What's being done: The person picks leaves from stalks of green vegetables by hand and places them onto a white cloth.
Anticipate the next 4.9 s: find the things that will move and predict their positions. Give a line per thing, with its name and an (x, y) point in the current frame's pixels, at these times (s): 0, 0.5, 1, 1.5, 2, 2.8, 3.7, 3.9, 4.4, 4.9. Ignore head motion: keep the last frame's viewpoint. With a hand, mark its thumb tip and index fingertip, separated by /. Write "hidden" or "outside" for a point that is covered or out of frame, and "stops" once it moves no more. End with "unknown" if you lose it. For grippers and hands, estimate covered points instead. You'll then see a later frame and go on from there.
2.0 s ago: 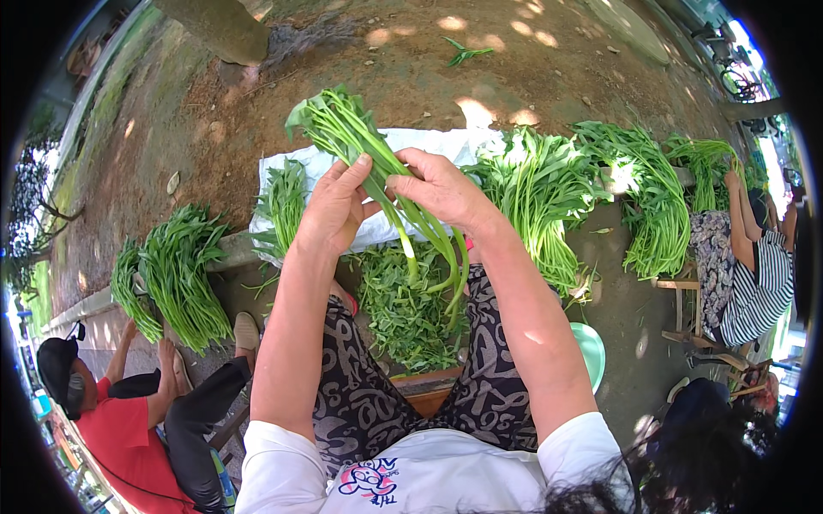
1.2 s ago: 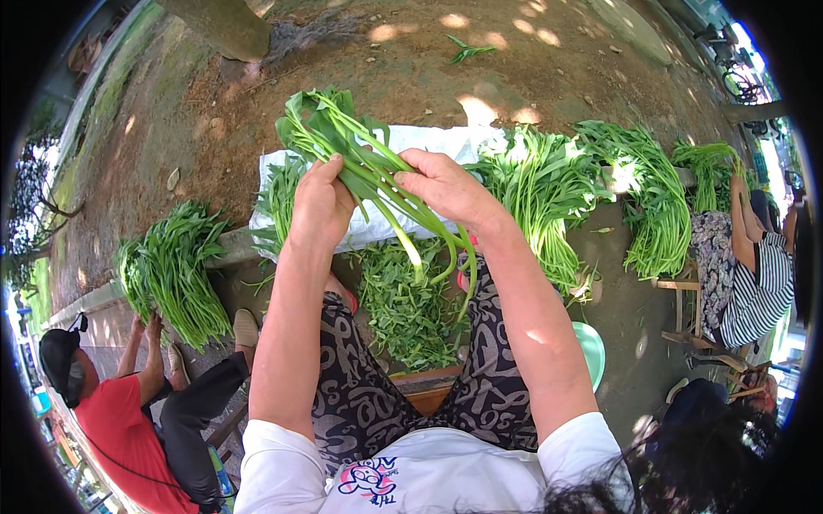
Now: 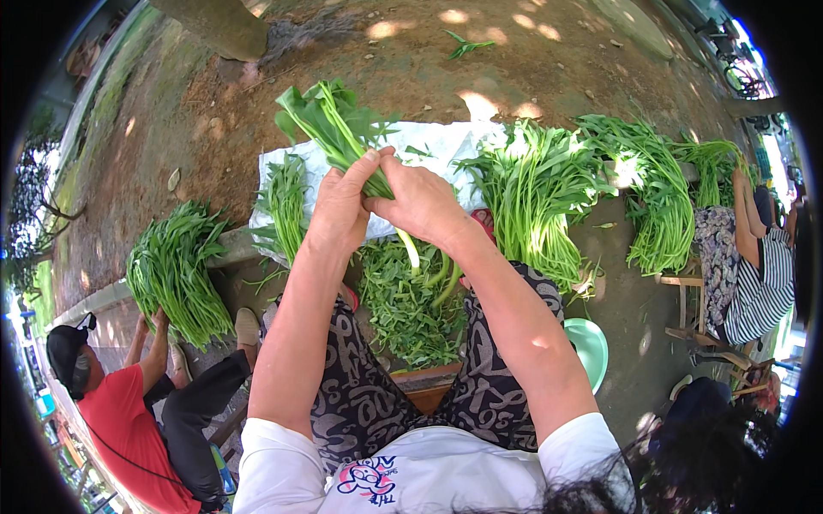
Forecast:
bunch of water spinach: (363, 164) (196, 148) (222, 219) (276, 243) (275, 242) hidden hidden hidden hidden hidden
left hand: (370, 151)/(382, 148) (218, 151)/(221, 154) (233, 230)/(220, 232) (285, 267)/(272, 262) (282, 249)/(257, 231) (389, 163)/(390, 148) (389, 150)/(392, 144) (391, 151)/(395, 143) (392, 155)/(393, 144) (405, 164)/(406, 153)
right hand: (369, 207)/(387, 174) (375, 181)/(383, 160) (376, 193)/(379, 173) (375, 204)/(378, 184) (373, 209)/(373, 191) (371, 201)/(368, 205) (376, 201)/(372, 204) (389, 193)/(393, 185) (531, 222)/(540, 215) (522, 254)/(542, 244)

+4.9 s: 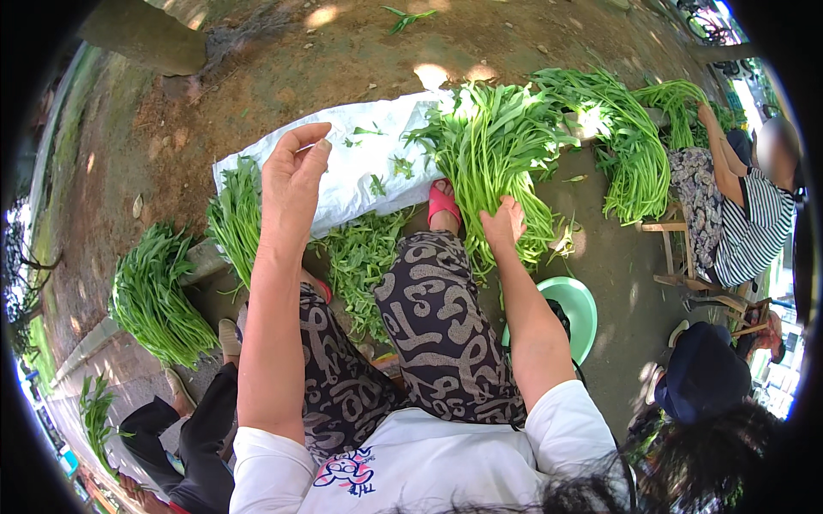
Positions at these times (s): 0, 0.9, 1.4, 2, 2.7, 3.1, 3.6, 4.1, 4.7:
small bunch of water spinach: hidden hidden (531, 155) (618, 87) (327, 131) (321, 137) (320, 137) (317, 130) (307, 130)
left hand: (327, 143)/(329, 130) (338, 152)/(340, 139) (344, 154)/(347, 140) (344, 155)/(347, 141) (306, 136)/(319, 133) (308, 143)/(306, 133) (315, 151)/(318, 133) (274, 145)/(290, 139) (266, 138)/(275, 129)
right hand: (484, 214)/(504, 201) (505, 206)/(520, 197) (532, 185)/(540, 190) (593, 85)/(590, 95) (334, 140)/(340, 154) (328, 170)/(332, 161) (321, 180)/(331, 161) (350, 157)/(357, 152) (339, 159)/(337, 147)

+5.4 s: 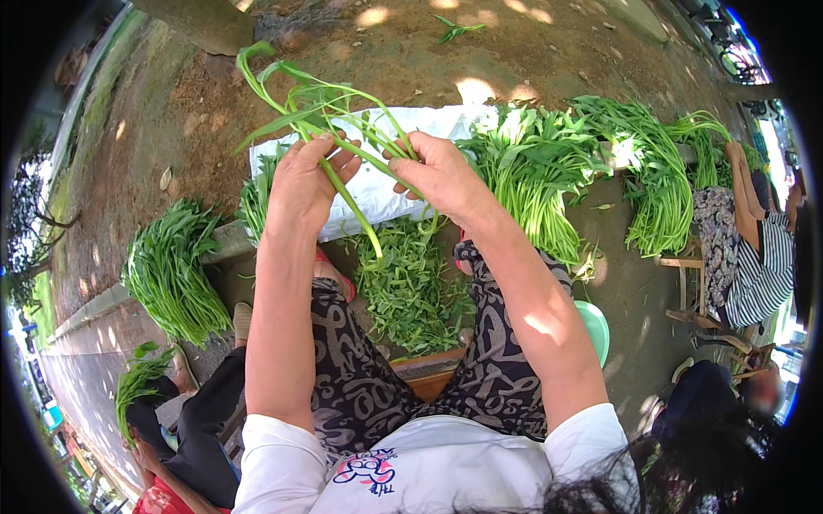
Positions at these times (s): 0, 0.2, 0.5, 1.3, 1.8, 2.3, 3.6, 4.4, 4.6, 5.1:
small bunch of water spinach: (341, 139) (337, 136) (368, 137) (378, 138) (378, 152) (377, 154) (386, 162) (379, 157) stops
left hand: (326, 133)/(327, 135) (316, 137)/(319, 136) (322, 142)/(326, 133) (366, 143)/(369, 140) (350, 140)/(359, 142) (372, 142)/(379, 143) (391, 148)/(406, 154) (392, 160)/(395, 156) stops
right hand: (390, 166)/(389, 161) (402, 150)/(398, 146) (481, 96)/(469, 101) (412, 124)/(413, 120) (423, 119)/(428, 110) (383, 157)/(387, 149) (403, 137)/(401, 120) (414, 145)/(415, 127) (413, 146)/(414, 130) (408, 149)/(416, 144)

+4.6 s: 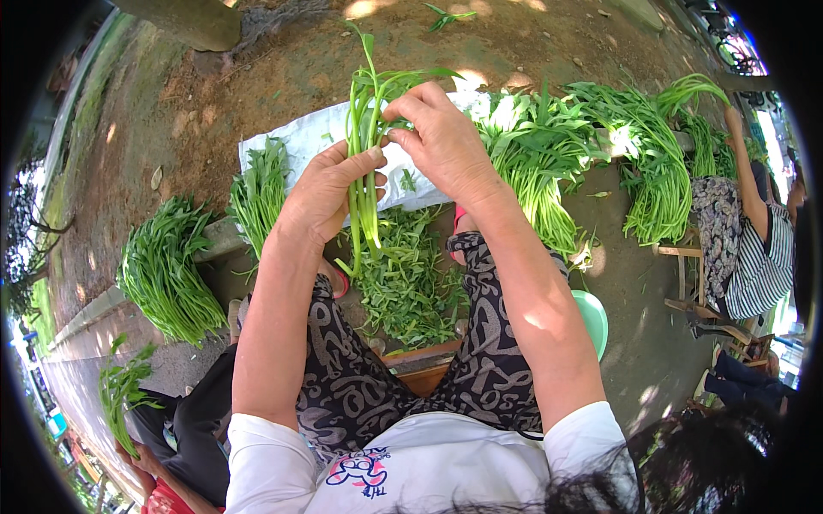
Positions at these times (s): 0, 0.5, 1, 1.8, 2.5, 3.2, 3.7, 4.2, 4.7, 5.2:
small bunch of water spinach: (364, 148) (362, 151) (351, 146) (308, 137) (297, 136) (327, 140) (339, 140) (350, 142) (352, 145) (329, 144)
left hand: (376, 151)/(380, 147) (377, 152)/(377, 149) (369, 147)/(369, 141) (323, 124)/(326, 128) (309, 122)/(308, 129) (345, 127)/(339, 136) (356, 131)/(354, 136) (356, 127)/(368, 134) (364, 136)/(372, 136) (337, 125)/(343, 123)
right hand: (398, 135)/(399, 119) (393, 138)/(401, 133) (395, 135)/(402, 129) (393, 146)/(394, 135) (405, 110)/(404, 117) (397, 98)/(394, 103) (377, 128)/(378, 115) (374, 135)/(384, 124) (380, 133)/(391, 130) (391, 140)/(403, 143)

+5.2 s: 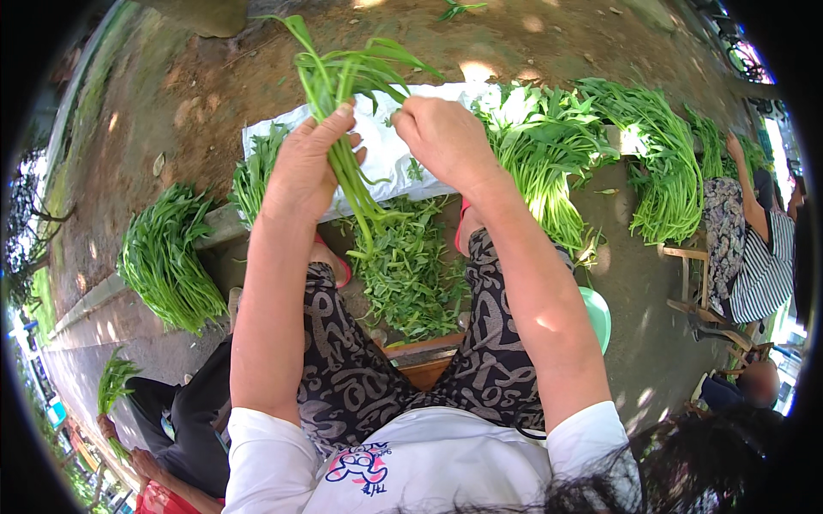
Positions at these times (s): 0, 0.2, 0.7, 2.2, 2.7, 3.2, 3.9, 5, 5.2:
small bunch of water spinach: (334, 128) (262, 126) (166, 179) hidden hidden hidden hidden hidden hidden
left hand: (343, 108)/(349, 107) (270, 107)/(275, 102) (177, 174)/(171, 176) (324, 197)/(315, 173) (423, 209)/(429, 185) (450, 213)/(453, 185) (431, 196)/(432, 187) (433, 204)/(437, 183) (433, 206)/(437, 183)
right hand: (398, 126)/(411, 129) (400, 155)/(412, 146) (411, 162)/(418, 151) (394, 168)/(401, 157) (367, 157)/(366, 154) (323, 165)/(327, 161) (474, 183)/(473, 185) (531, 207)/(546, 208) (539, 209)/(552, 209)

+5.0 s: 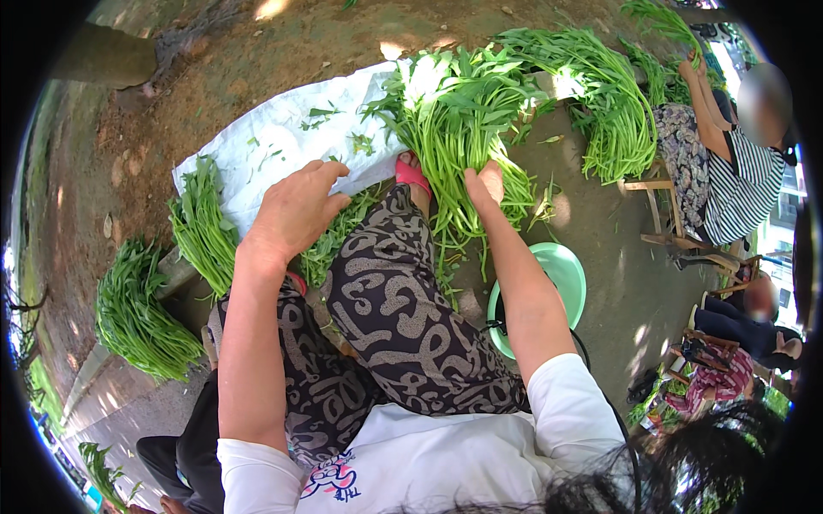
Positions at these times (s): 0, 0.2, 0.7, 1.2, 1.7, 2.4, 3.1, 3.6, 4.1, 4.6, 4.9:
thick bunch of water spinach: hidden hidden (491, 141) (508, 145) (558, 166) (477, 58) (192, 163) (208, 160) (215, 156) (224, 156) (226, 152)
single water spinach stalk: hidden hidden hidden hidden hidden hidden hidden hidden hidden (529, 83) (371, 15)
left hand: (340, 197)/(341, 173) (340, 198)/(341, 173) (344, 199)/(345, 174) (342, 201)/(344, 175) (343, 202)/(344, 176) (347, 135)/(348, 125) (200, 128)/(203, 133) (215, 127)/(221, 119) (227, 129)/(235, 121) (237, 139)/(244, 126) (242, 135)/(247, 125)
right hand: (468, 170)/(486, 167) (477, 170)/(493, 167) (473, 172)/(493, 166) (491, 169)/(504, 162) (542, 160)/(545, 162) (439, 83)/(462, 60) (473, 170)/(477, 162) (457, 193)/(474, 176) (469, 193)/(482, 195) (519, 82)/(527, 84) (373, 49)/(371, 41)

